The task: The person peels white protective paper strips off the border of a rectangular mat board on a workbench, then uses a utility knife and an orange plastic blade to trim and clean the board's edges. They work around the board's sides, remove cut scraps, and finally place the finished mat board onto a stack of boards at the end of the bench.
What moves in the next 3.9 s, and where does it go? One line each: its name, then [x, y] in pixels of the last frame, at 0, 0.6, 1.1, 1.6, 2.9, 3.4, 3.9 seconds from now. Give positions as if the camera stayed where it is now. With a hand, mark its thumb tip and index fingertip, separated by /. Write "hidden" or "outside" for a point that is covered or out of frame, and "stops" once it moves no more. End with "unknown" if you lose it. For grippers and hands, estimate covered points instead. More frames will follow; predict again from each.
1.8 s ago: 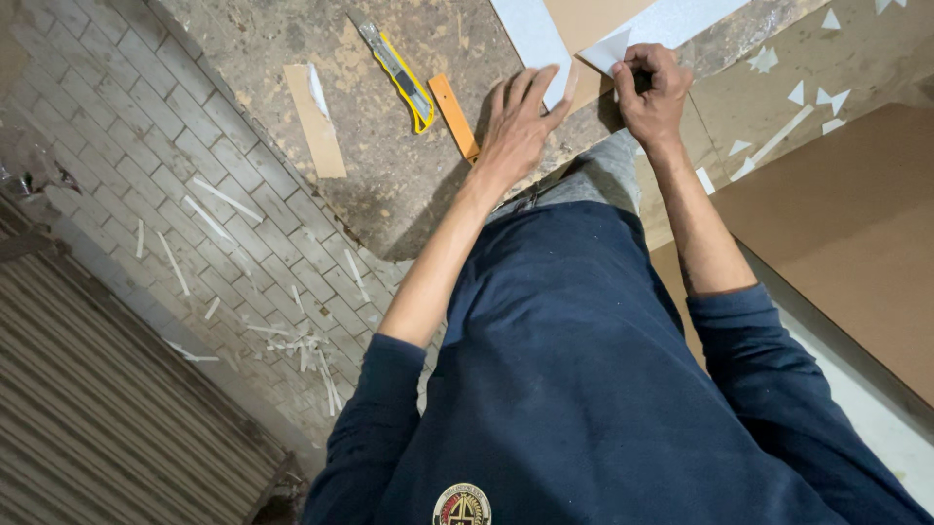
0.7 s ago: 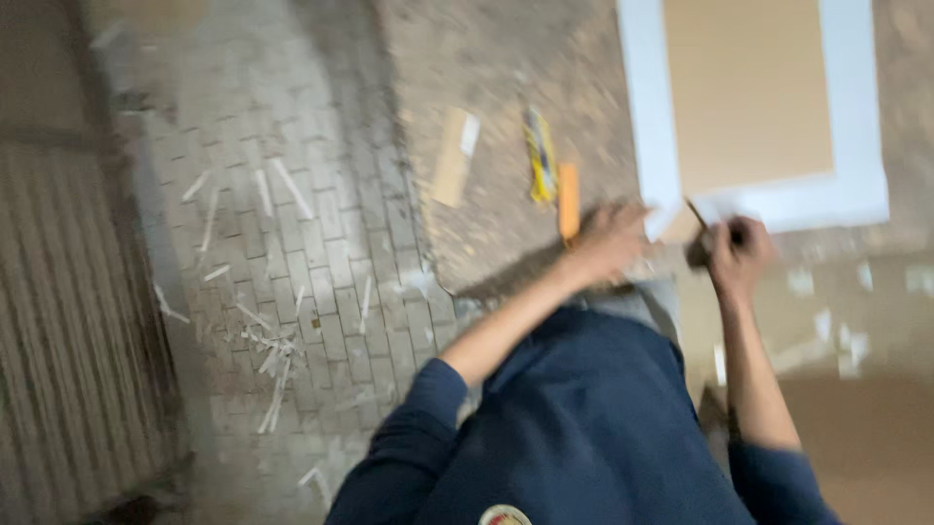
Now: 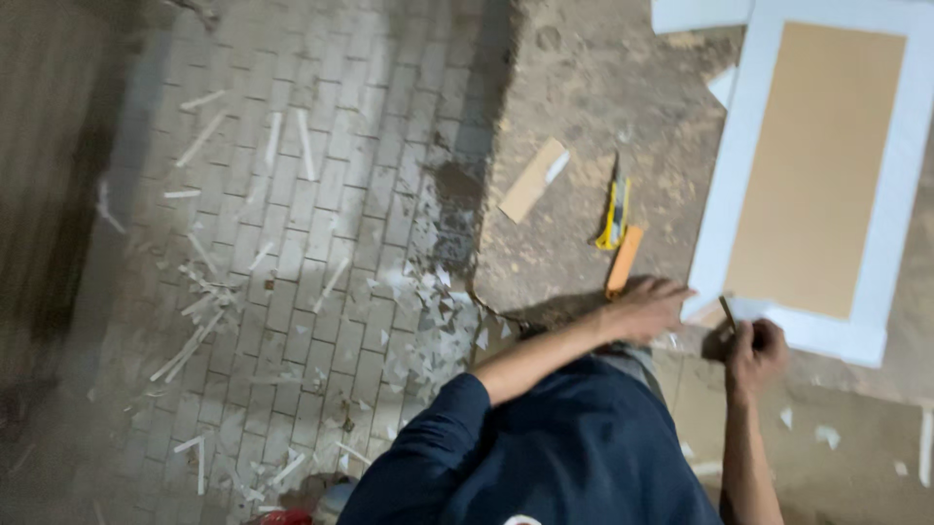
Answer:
brown mat board with white border: [814, 169] [814, 169] [814, 169] [814, 169] [842, 232] [904, 213] outside
orange plastic blade: [623, 261] [625, 257] [657, 295] [687, 310] [693, 285] [604, 269] [605, 257]
left hand: [662, 332]/[692, 325] [632, 285]/[625, 247] [644, 303]/[657, 271] [669, 324]/[678, 292] [684, 291]/[685, 264] [591, 269]/[582, 241] [597, 255]/[592, 221]
right hand: [746, 311]/[752, 318] [695, 339]/[703, 323] [720, 350]/[725, 338] [750, 357]/[749, 346] [889, 242]/[893, 244] [907, 284]/[914, 258] [787, 328]/[803, 325]

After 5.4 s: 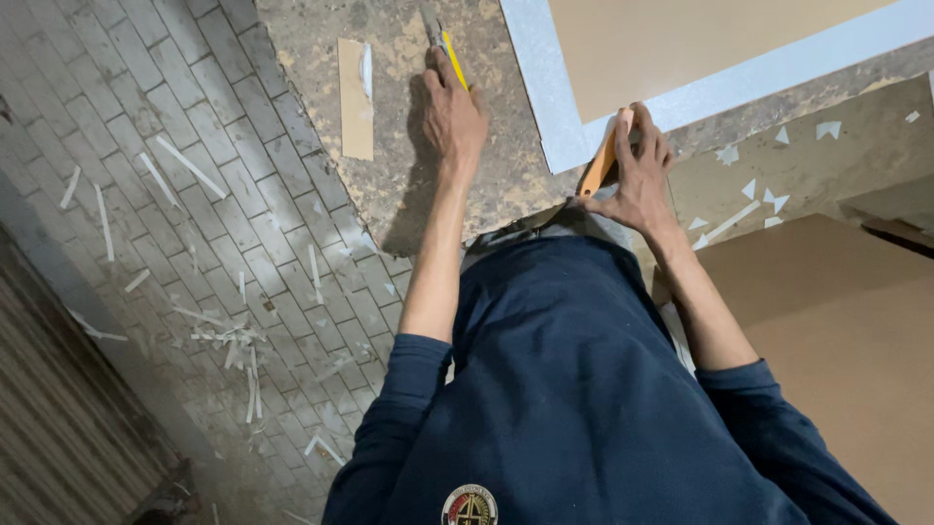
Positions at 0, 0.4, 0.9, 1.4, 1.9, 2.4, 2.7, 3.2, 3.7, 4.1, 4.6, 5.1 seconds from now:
yellow utility knife: [448, 52] [534, 101] [545, 102] [542, 109] [543, 109] [557, 153] [570, 149] [538, 201] [450, 116] stops
orange plastic blade: [601, 155] [587, 158] [567, 159] [563, 158] [563, 157] [568, 154] [580, 149] [570, 156] [504, 151] stops
white triangular paper scrap: hidden hidden hidden hidden hidden hidden hidden hidden hidden [579, 185] [579, 185] [580, 214]
left hand: [474, 87]/[428, 46] [553, 129]/[525, 84] [564, 143]/[528, 90] [565, 143]/[524, 91] [566, 144]/[523, 87] [551, 183]/[547, 143] [563, 187]/[565, 145] [531, 229]/[538, 191] [498, 148]/[491, 115] [555, 181]/[548, 141] [559, 148]/[556, 147] [590, 222]/[577, 198]
right hand: [573, 204]/[622, 115] [562, 206]/[608, 120] [549, 203]/[592, 130] [552, 200]/[592, 132] [551, 200]/[589, 131] [555, 205]/[592, 136] [565, 199]/[591, 140] [555, 210]/[593, 135] [517, 207]/[536, 137] [591, 212]/[598, 189] [580, 138]/[575, 123] [581, 130]/[578, 117]

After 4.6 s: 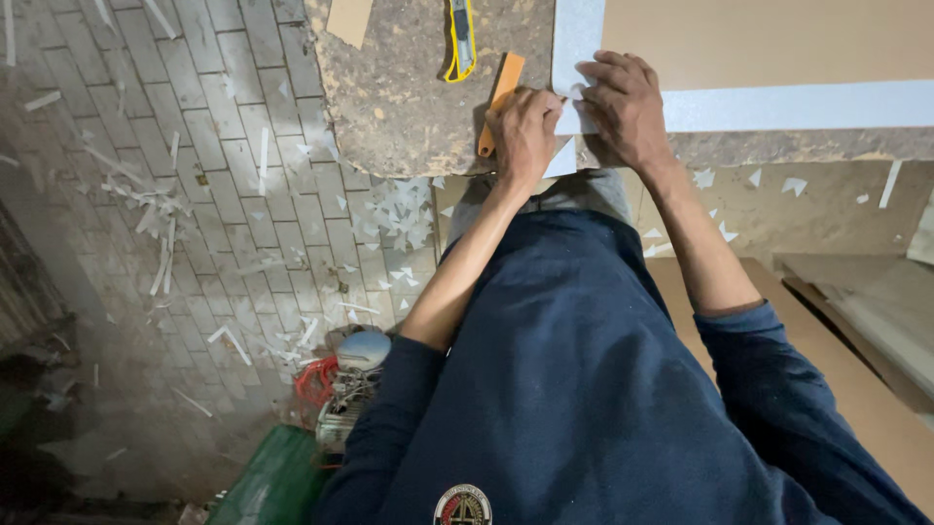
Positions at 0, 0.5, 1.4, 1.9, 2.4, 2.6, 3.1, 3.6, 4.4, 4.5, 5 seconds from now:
orange plastic blade: [501, 102] [501, 102] [501, 102] [501, 102] [501, 102] [501, 102] [501, 102] [501, 102] [503, 99] [504, 101] [559, 55]
white triangular paper scrap: [562, 160] [554, 189] hidden hidden hidden hidden hidden hidden hidden hidden hidden
left hand: [556, 112]/[554, 109] [560, 200]/[556, 172] [368, 17]/outside [535, 135]/[563, 102] [532, 131]/[570, 96] [531, 135]/[567, 108] [517, 152]/[544, 124] [518, 149]/[553, 119] [500, 122]/[489, 79] [497, 124]/[492, 89] [530, 66]/[544, 39]
right hand: [581, 108]/[582, 90] [585, 100]/[587, 85] [590, 93]/[595, 86] [584, 93]/[595, 86] [580, 94]/[582, 87] [577, 93]/[584, 92] [581, 91]/[584, 87] [583, 91]/[587, 84] [569, 155]/[577, 134] [589, 143]/[602, 122] [577, 154]/[592, 130]

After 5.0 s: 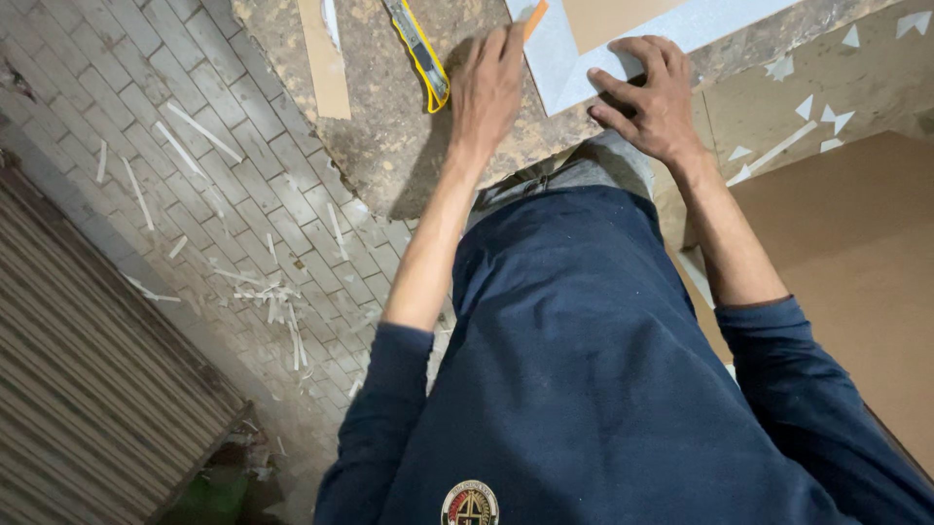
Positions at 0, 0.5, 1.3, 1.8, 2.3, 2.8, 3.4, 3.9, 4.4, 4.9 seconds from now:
brown mat board with white border: [635, 20] [635, 20] [635, 20] [635, 20] outside outside outside outside stops
yellow utility knife: [419, 54] [419, 54] [419, 54] [419, 54] [419, 54] [419, 54] [419, 54] [419, 54] [419, 54] [404, 41]
orange plastic blade: [528, 29] [530, 67] [553, 73] [550, 73] [530, 62] [515, 55] [410, 117] [471, 125] [548, 139] [565, 106]
left hand: [510, 52]/[512, 20] [510, 97]/[524, 63] [539, 97]/[540, 79] [541, 109]/[547, 86] [522, 83]/[509, 48] [515, 68]/[496, 34] [419, 109]/[404, 93] [480, 122]/[471, 97] [554, 143]/[537, 75] [436, 62]/[382, 24]
right hand: [593, 114]/[599, 82] [590, 124]/[593, 89] [587, 122]/[602, 65] [601, 127]/[614, 48] outside outside outside [589, 107]/[610, 84] [526, 195]/[556, 93] [549, 162]/[591, 55]

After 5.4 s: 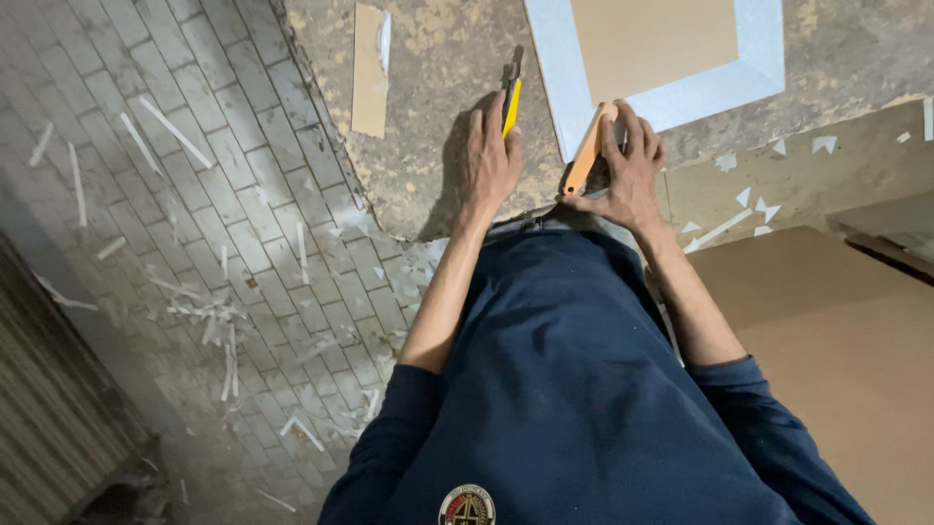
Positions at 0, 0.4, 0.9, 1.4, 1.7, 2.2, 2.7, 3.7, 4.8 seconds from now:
yellow utility knife: [511, 102] [515, 102] [516, 105] [562, 137] [580, 140] [559, 188] [483, 129] [448, 108] [448, 108]
orange plastic blade: [588, 150] [581, 148] [582, 147] [585, 144] [589, 138] [584, 143] [548, 143] [531, 121] [531, 121]
left hand: [515, 126]/[499, 85] [521, 122]/[503, 84] [530, 117]/[506, 78] [556, 159]/[547, 125] [574, 173]/[574, 140] [556, 215]/[558, 177] [488, 158]/[469, 109] [560, 155]/[552, 115] [400, 208]/[403, 198]
right hand: [560, 202]/[606, 116] [564, 198]/[606, 114] [565, 199]/[605, 114] [567, 200]/[607, 117] [583, 198]/[602, 121] [568, 205]/[602, 128] [543, 198]/[555, 124] [601, 133]/[606, 128] [630, 131]/[638, 121]

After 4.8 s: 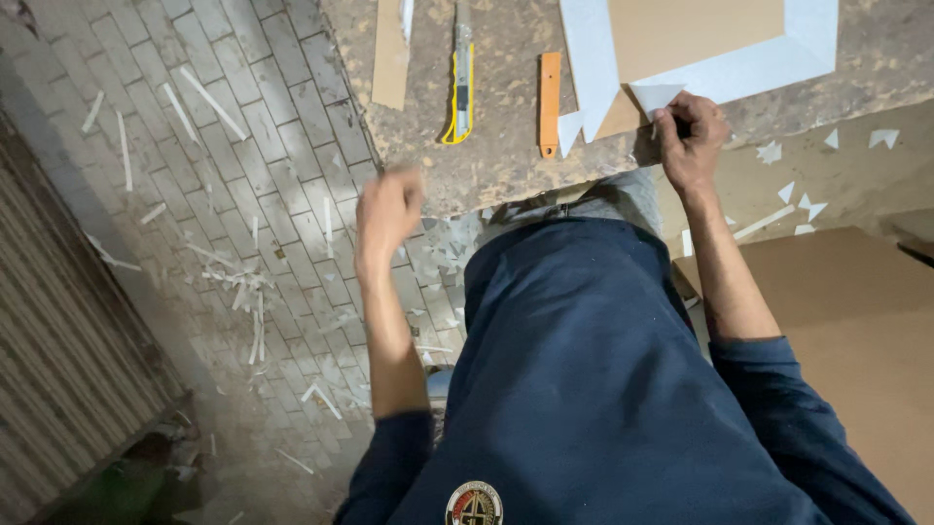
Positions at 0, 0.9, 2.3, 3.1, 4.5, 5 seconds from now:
orange plastic blade: [549, 105] [549, 105] [549, 105] [549, 105] [549, 105] [524, 102]
left hand: [416, 182]/[419, 172] [470, 102]/[500, 72] [575, 120]/[607, 99] [581, 120]/[617, 91] [560, 163]/[613, 128] [528, 130]/[506, 85]
right hand: [661, 110]/[670, 99] [655, 107]/[667, 101] [652, 116]/[662, 112] [656, 116]/[665, 112] [655, 117]/[664, 111] [588, 178]/[586, 145]

